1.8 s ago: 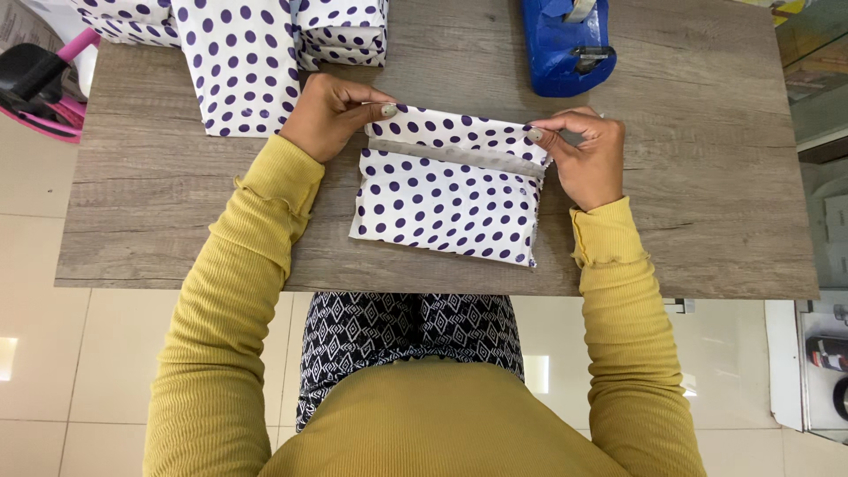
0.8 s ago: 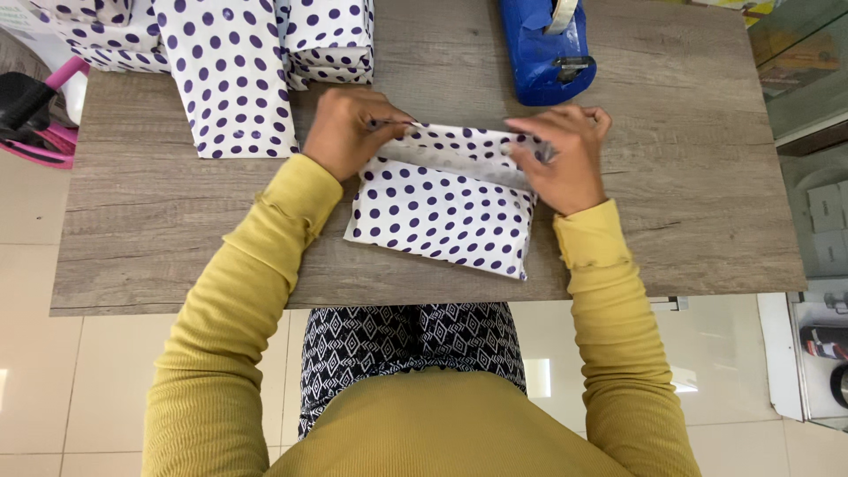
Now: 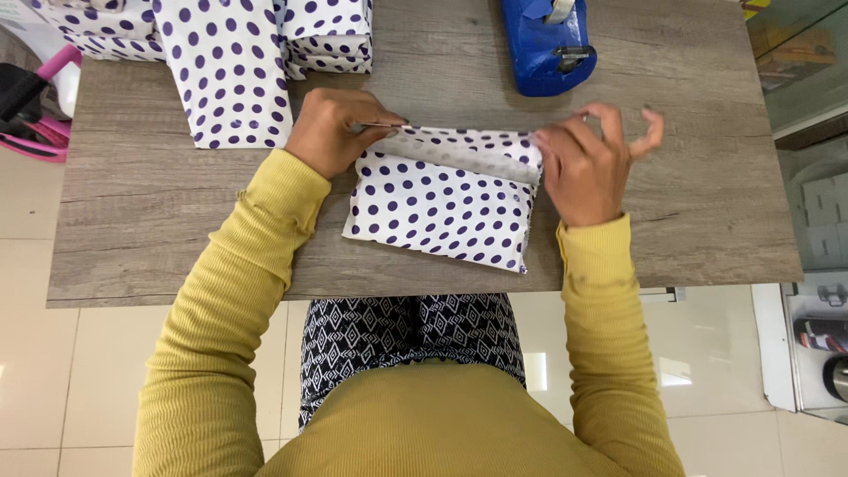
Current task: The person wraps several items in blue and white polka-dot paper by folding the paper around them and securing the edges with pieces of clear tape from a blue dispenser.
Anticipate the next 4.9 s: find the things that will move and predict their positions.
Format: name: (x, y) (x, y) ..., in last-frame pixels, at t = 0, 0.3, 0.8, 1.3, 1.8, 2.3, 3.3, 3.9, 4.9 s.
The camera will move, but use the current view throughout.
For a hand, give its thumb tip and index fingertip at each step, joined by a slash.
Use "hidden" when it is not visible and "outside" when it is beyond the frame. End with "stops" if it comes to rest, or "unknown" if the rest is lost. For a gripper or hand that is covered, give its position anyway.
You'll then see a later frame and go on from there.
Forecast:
polka-dot paper package: (444, 199) (439, 205) (440, 227) (440, 217) (448, 215) (443, 205) (445, 201) (435, 199) (452, 215)
left hand: (399, 134)/(405, 122) (384, 174)/(382, 181) (410, 289)/(400, 236) (428, 266)/(412, 235) (439, 235)/(438, 193) (433, 220)/(426, 175) (424, 223)/(421, 171) (439, 239)/(432, 191) (453, 282)/(455, 166)
right hand: (530, 123)/(538, 132) (517, 199)/(517, 203) (504, 234)/(505, 235) (481, 254)/(485, 229) (460, 240)/(466, 202) (438, 218)/(446, 178) (451, 243)/(486, 165) (479, 214)/(480, 169) (467, 240)/(483, 149)

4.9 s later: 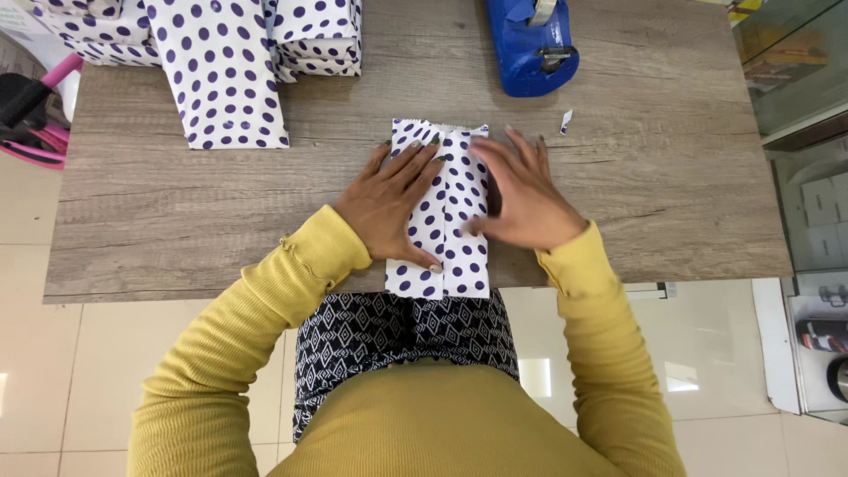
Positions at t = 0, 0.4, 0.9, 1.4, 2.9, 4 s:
polka-dot paper package: (439, 209) (441, 207) (443, 198) (440, 189) stops
piece of clear tape: hidden hidden hidden (564, 36) (556, 59) (425, 118)
left hand: (440, 275)/(442, 162) (444, 274)/(444, 161) (451, 261)/(434, 146) (450, 248)/(428, 138) (456, 246)/(432, 135) (458, 223)/(411, 114)
right hand: (452, 233)/(469, 146) (447, 198)/(457, 141) (580, 22)/(574, 36) (571, 37)/(576, 23) (555, 55)/(548, 96) (489, 123)/(429, 109)

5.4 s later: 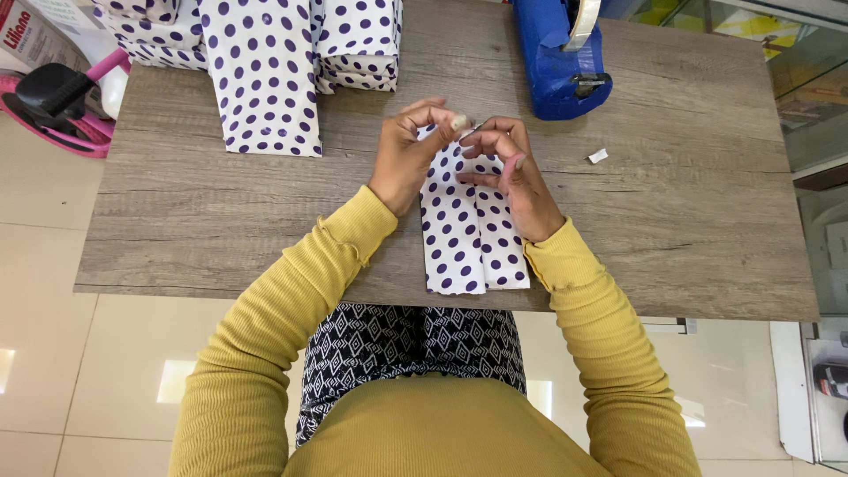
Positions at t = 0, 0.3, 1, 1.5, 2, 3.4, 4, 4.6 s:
piece of clear tape: (468, 131) (470, 131) (469, 166) (468, 159) (470, 153) hidden hidden hidden
piece of clear tape: hidden hidden hidden hidden hidden (600, 35) (599, 85) (599, 94)
left hand: (464, 123)/(466, 125) (429, 109)/(457, 62) (476, 227)/(462, 165) (475, 230)/(458, 140) (477, 231)/(460, 137) (566, 94)/(567, 68) (567, 89)/(603, 67) (575, 92)/(603, 74)
right hand: (515, 156)/(462, 145) (516, 151)/(470, 146) (480, 171)/(476, 180) (477, 181)/(475, 173) (476, 184)/(482, 170) (597, 44)/(591, 56) (601, 90)/(586, 118) (598, 92)/(581, 123)

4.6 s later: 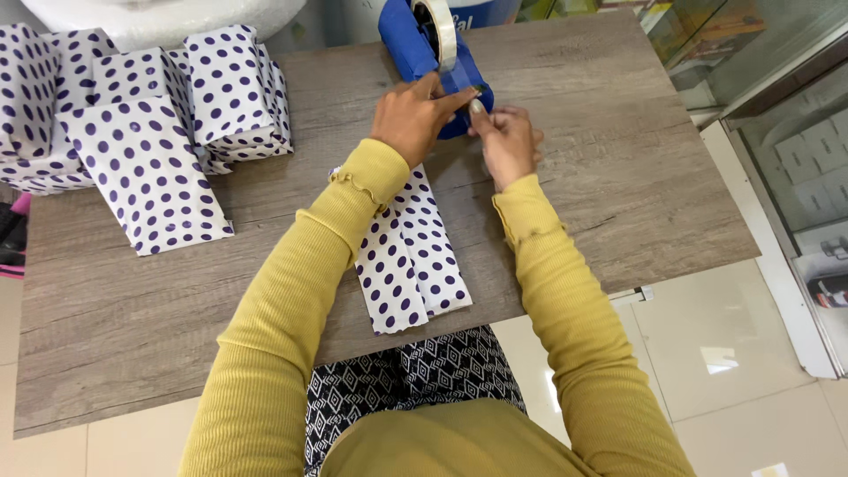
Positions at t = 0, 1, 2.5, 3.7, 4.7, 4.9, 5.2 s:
piece of clear tape: (474, 105) (429, 118) (444, 132) (383, 240) stops
left hand: (453, 109)/(471, 87) (418, 121)/(415, 115) (364, 137)/(327, 128) (426, 301)/(385, 218) (427, 302)/(386, 220) (428, 301)/(387, 219) (422, 282)/(389, 219)
right hand: (472, 104)/(470, 135) (473, 105)/(442, 97) (428, 147)/(442, 143) (398, 268)/(407, 261) (399, 275)/(406, 263) (401, 270)/(408, 260) (402, 267)/(409, 257)

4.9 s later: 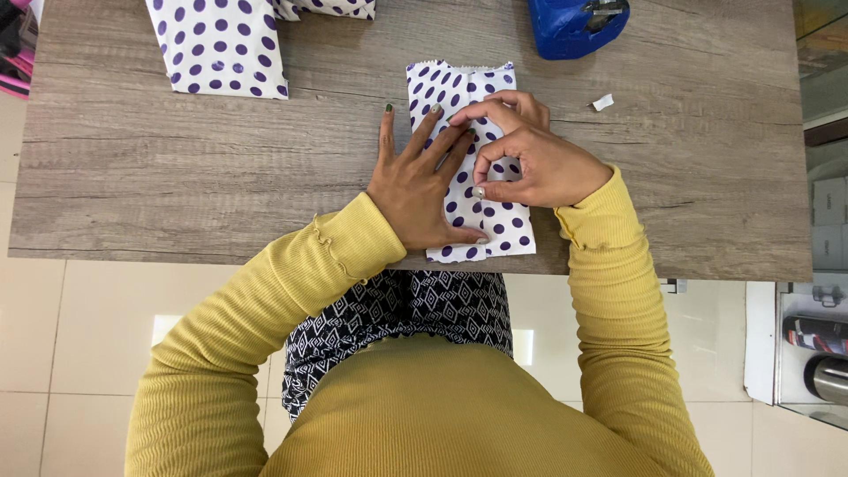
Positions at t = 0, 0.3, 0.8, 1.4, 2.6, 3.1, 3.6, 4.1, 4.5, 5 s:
polka-dot paper package: (470, 162) (471, 161) (471, 161) (476, 162) (472, 175) (464, 161) (461, 180) (463, 183) (461, 189) (460, 189)
left hand: (488, 238)/(469, 137) (487, 217)/(470, 137) (486, 215)/(469, 134) (490, 218)/(472, 133) (430, 103)/(399, 123) (467, 74)/(457, 45) (447, 94)/(456, 65) (425, 90)/(458, 76) (430, 96)/(460, 89) (422, 107)/(422, 109)
right hand: (475, 198)/(483, 189) (475, 195)/(485, 186) (477, 208)/(493, 184) (489, 138)/(499, 76) (507, 119)/(516, 97) (494, 82)/(491, 77) (486, 101)/(484, 84) (484, 96)/(483, 80) (488, 97)/(483, 94) (504, 98)/(505, 68)

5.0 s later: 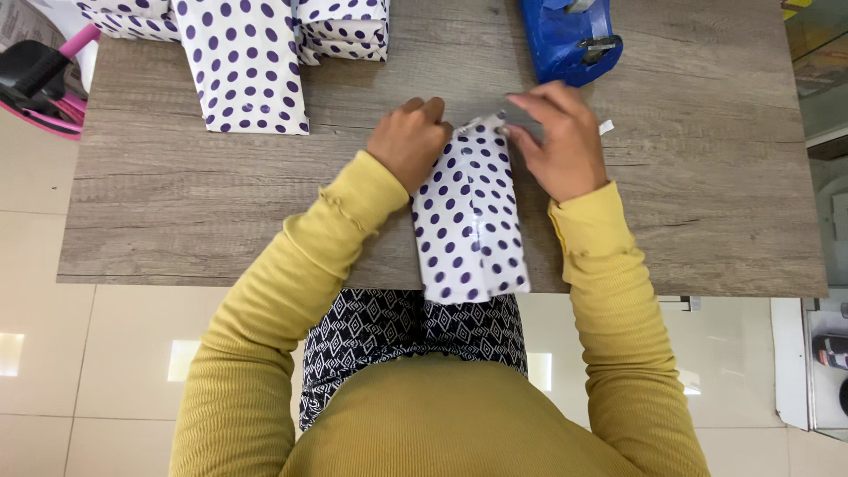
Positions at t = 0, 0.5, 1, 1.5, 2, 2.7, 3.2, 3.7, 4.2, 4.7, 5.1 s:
polka-dot paper package: (468, 212) (489, 158) (472, 149) (435, 141) (445, 144) stops
left hand: (430, 137)/(430, 139) (460, 262)/(451, 236) (416, 207)/(415, 209) (425, 219)/(426, 227) (412, 221)/(420, 218) (425, 230)/(427, 232) (471, 283)/(436, 224) (455, 277)/(435, 225) (452, 278)/(435, 229) (449, 278)/(434, 230) (450, 278)/(421, 231)
right hand: (506, 127)/(506, 101) (520, 193)/(486, 171) (456, 240)/(462, 219) (472, 237)/(471, 229) (473, 218)/(461, 214) (470, 222)/(469, 217) (477, 222)/(474, 219) (468, 255)/(453, 229) (465, 258)/(452, 229) (472, 262)/(456, 229) (470, 259)/(463, 229)

